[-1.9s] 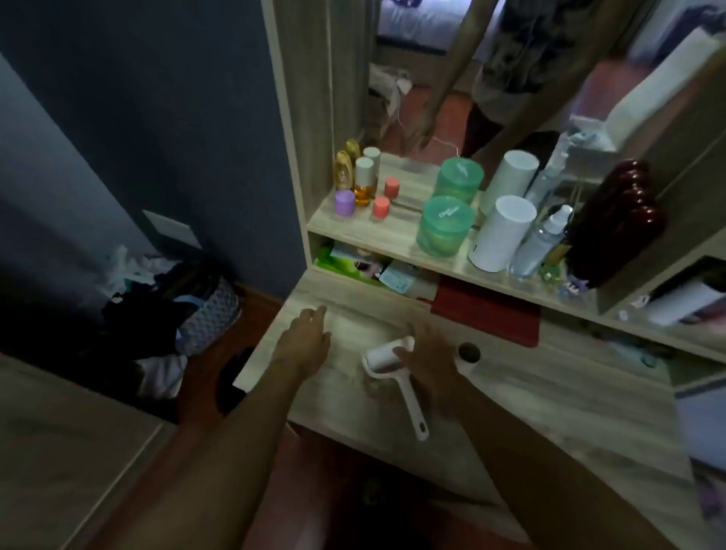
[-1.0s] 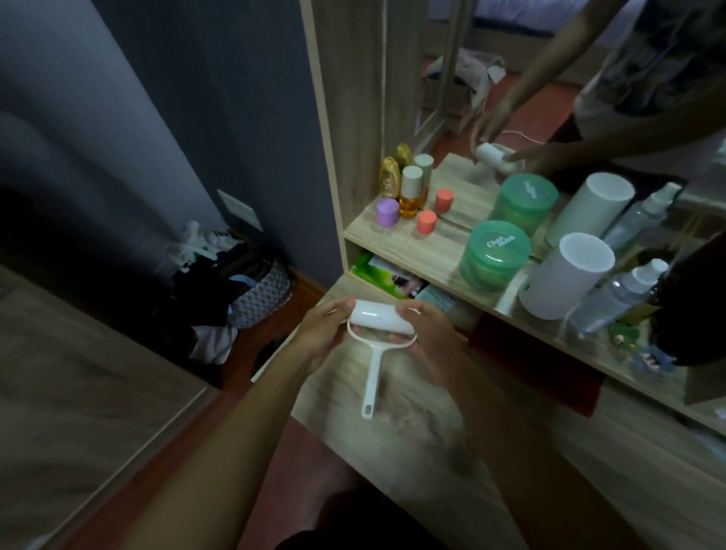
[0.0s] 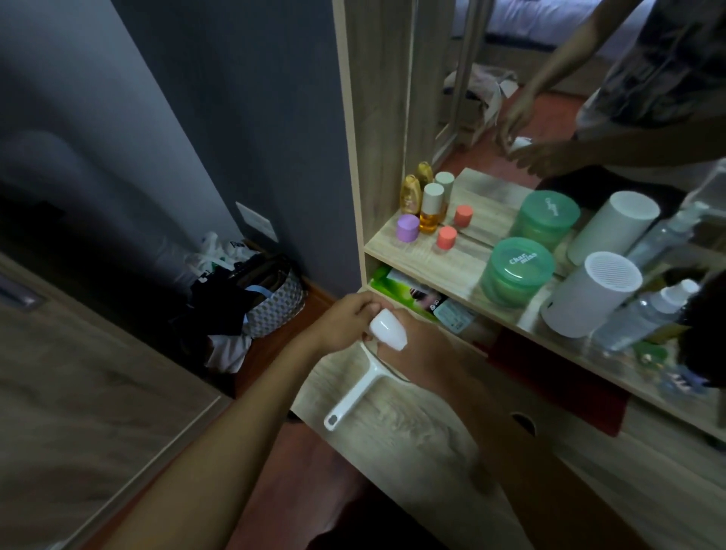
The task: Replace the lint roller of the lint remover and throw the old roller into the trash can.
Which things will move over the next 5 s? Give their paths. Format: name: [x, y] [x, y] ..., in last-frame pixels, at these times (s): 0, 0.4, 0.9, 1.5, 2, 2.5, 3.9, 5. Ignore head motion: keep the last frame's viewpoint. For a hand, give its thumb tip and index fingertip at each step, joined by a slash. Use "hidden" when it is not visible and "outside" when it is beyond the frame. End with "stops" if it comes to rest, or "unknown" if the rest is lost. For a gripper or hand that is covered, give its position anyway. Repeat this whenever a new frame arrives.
white lint remover handle: [371, 375] [379, 376] [382, 357] [374, 353] [390, 380] [402, 376] stops
white lint roll: [389, 330] [403, 336] [414, 339] [450, 348] [453, 355] [447, 341] [418, 364] [345, 382]
left hand: [374, 306]/[386, 310] [391, 305]/[402, 312] [397, 291]/[404, 297] [365, 310]/[372, 314] [354, 340]/[367, 368] [383, 328]/[391, 341] [366, 376]/[334, 351] [345, 395]/[348, 363]
right hand: [374, 342]/[383, 317] [386, 348]/[399, 312] [397, 326]/[406, 309] [423, 334]/[440, 324] [437, 328]/[434, 340] [448, 312]/[458, 313] [427, 343]/[419, 350] [366, 369]/[353, 383]

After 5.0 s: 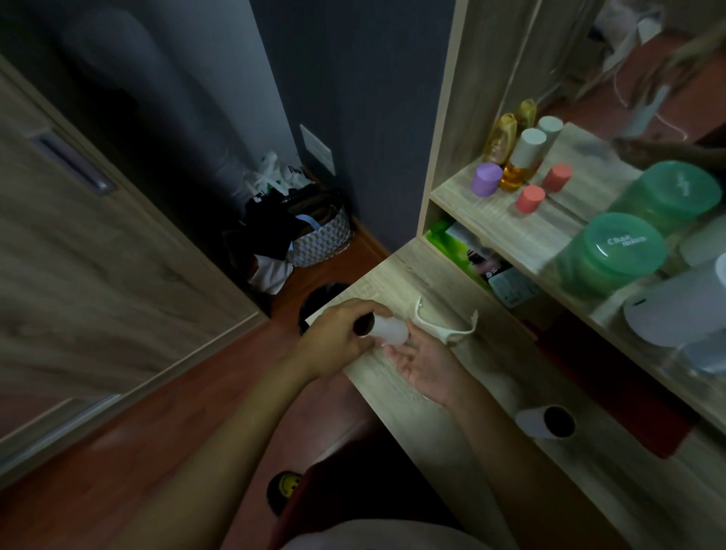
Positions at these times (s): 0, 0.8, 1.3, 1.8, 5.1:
white lint roll: [382, 329] [380, 320] [375, 318] [368, 319] hidden
round white end cap: hidden [406, 337] [404, 364] [400, 368] [407, 365]
left hand: [380, 341]/[389, 311] [375, 324]/[374, 305] [373, 321]/[370, 301] [365, 321]/[363, 302] unknown
right hand: [405, 321]/[388, 331] [410, 322]/[398, 325] [405, 358]/[403, 357] [404, 349]/[399, 341] [254, 260]/[293, 261]

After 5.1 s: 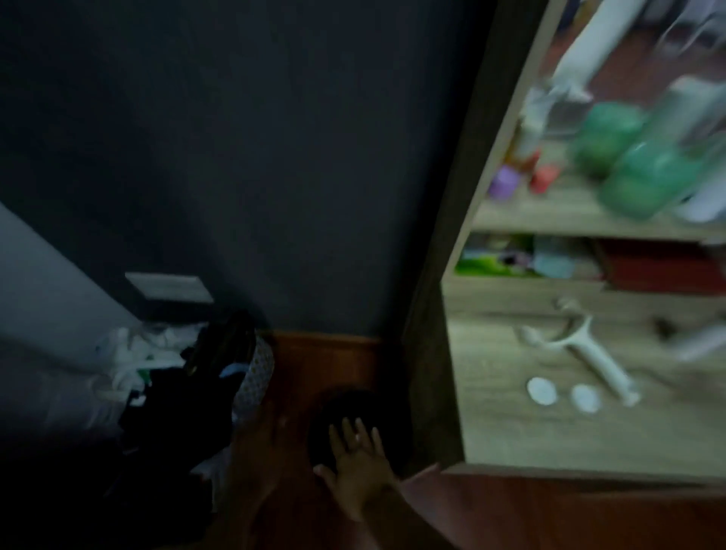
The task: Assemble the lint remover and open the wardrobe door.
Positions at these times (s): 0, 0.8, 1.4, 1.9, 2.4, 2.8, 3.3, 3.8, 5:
white lint roll: [694, 340] [680, 331] [669, 323] [642, 299] [620, 296] [614, 291] [625, 285] [552, 264] [574, 243]
round white end cap: [542, 391] [542, 391] [564, 363] [585, 335] [582, 302] [599, 295] [625, 283] hidden hidden
right hand: [318, 463]/[331, 416] [711, 286]/[703, 248] outside/[709, 315] [720, 291]/[706, 278] [715, 291]/[703, 272] [718, 287]/[709, 267] outside/[691, 240] [598, 386]/[585, 366] [707, 193]/[688, 188]

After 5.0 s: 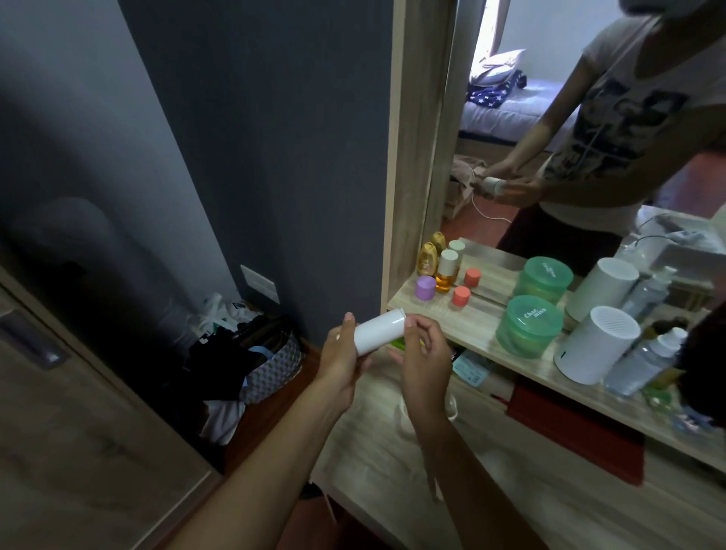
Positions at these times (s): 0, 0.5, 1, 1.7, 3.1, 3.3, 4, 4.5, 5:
white lint remover handle: [408, 425] [408, 425] [408, 425] [397, 396] [398, 380] [409, 373] [478, 374] [479, 386] [404, 372]
white lint roll: [379, 331] [387, 334] [366, 340] [359, 343] [376, 313] [382, 319] [417, 320] [418, 323] [382, 291]
left hand: [351, 312]/[363, 327] [404, 353]/[402, 300] [358, 320]/[380, 320] [341, 313]/[370, 323] [367, 290]/[384, 276] [378, 288]/[391, 281] [433, 304]/[430, 274] [436, 309]/[437, 271] [391, 272]/[393, 248]
right hand: [412, 322]/[406, 316] [403, 319]/[396, 311] [405, 407]/[425, 396] [371, 406]/[402, 376] [358, 369]/[400, 314] [400, 300]/[412, 275] [447, 282]/[423, 290] [442, 279]/[416, 283] [394, 343]/[402, 349]

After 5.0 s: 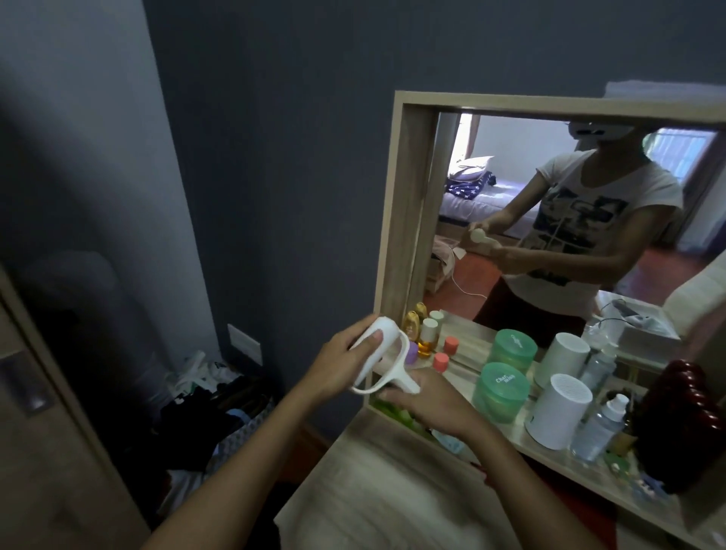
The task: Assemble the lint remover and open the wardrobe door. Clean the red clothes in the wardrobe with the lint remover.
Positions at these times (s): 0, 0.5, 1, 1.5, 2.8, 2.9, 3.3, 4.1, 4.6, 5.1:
white lint remover handle: [398, 372] [276, 281] [75, 299] [36, 321] outside outside outside outside outside outside
white lint roll: [372, 347] [270, 242] [59, 263] [22, 296] outside outside outside outside outside outside
wooden sliding wardrobe door: [45, 465] [45, 465] [45, 465] outside outside hidden hidden hidden hidden hidden
left hand: [380, 331]/[382, 312] [220, 281]/[208, 244] outside outside outside outside outside unknown
right hand: [380, 394]/[387, 400] [264, 294]/[272, 288] [72, 311]/[83, 333] [35, 338]/[37, 349] outside outside outside outside outside outside

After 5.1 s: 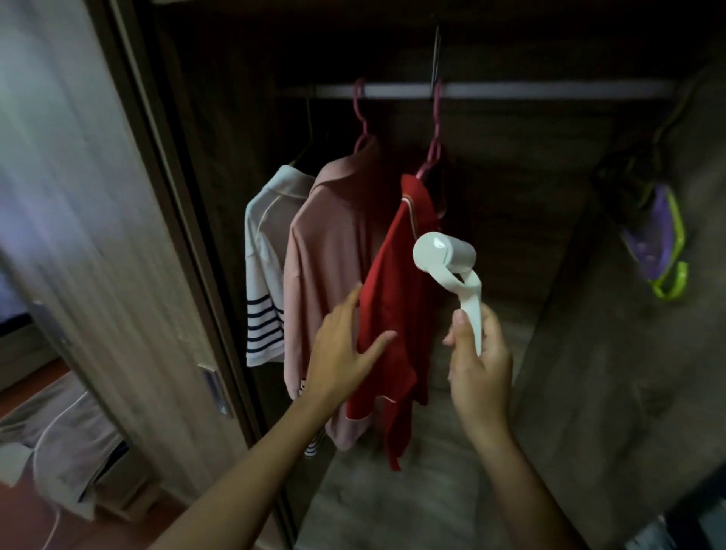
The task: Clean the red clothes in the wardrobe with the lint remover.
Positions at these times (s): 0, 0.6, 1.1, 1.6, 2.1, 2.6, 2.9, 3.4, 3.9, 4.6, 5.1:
white lint remover handle: [470, 301] [454, 288] [374, 272] [373, 263] [356, 332] [341, 385] [336, 422] [403, 300] [401, 349] [421, 298] [418, 318]
white lint roll: [444, 253] [433, 250] [359, 237] [354, 228] [337, 302] [331, 358] [319, 409] [391, 270] [384, 325] [408, 271] [406, 296]
red polo shirt on hanger: [397, 312] [365, 319] [345, 314] [331, 301] [354, 274] [354, 288] [350, 286] [351, 295] stops
left hand: [389, 329]/[364, 290] [254, 296]/[236, 301] [206, 299]/[192, 314] [211, 290]/[190, 309] [239, 307]/[213, 324] [235, 308]/[219, 319] [237, 310]/[225, 317] unknown
right hand: [467, 313]/[452, 314] [447, 294]/[439, 296] [368, 283]/[379, 269] [369, 272]/[372, 261] [349, 343]/[354, 330] [337, 401]/[345, 394] [340, 429]/[341, 425] [400, 314]/[401, 304] [399, 363]/[397, 359] [418, 310]/[415, 304] [417, 329]/[412, 324]

